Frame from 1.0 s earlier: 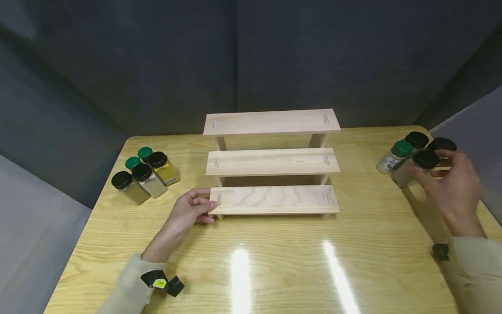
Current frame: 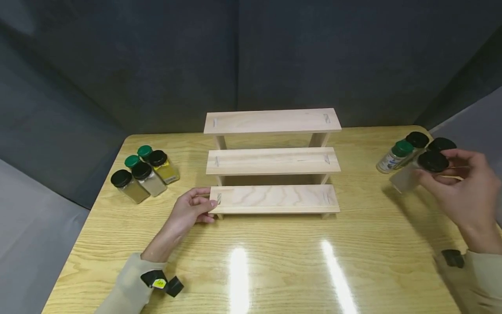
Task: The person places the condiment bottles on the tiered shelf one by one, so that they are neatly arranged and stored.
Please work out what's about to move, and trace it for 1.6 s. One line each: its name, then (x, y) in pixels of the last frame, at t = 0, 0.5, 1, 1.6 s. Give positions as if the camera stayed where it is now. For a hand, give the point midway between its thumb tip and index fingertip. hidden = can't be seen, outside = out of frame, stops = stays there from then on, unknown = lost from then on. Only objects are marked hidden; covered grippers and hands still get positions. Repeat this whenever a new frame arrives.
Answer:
square black-capped jar of gray spice: (417, 173) (408, 147) (380, 114) (323, 93)
right hand: (432, 162) (426, 135) (397, 99) (339, 79)

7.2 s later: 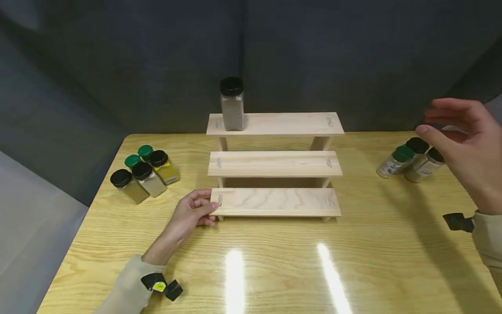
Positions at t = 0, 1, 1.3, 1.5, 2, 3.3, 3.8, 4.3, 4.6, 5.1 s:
round black-capped bottle with white label: (425, 165) (425, 165) (425, 165) (428, 164) (428, 164) hidden (444, 137) (420, 124) (399, 119) (366, 116)
right hand: (430, 114) (451, 141) (446, 147) (443, 150) (442, 155) unknown

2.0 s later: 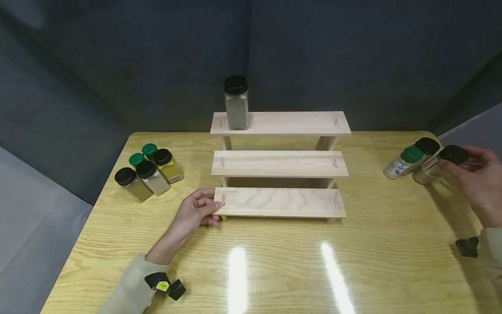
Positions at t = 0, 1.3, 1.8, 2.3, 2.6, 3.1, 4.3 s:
round black-capped bottle with white label: (438, 165) hidden (456, 137) (432, 124) (410, 119) (375, 116) hidden

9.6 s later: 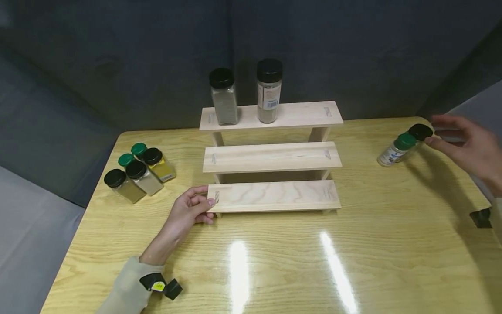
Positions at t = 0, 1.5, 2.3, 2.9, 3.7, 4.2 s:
right hand: (433, 126) (421, 130) (420, 132) unknown

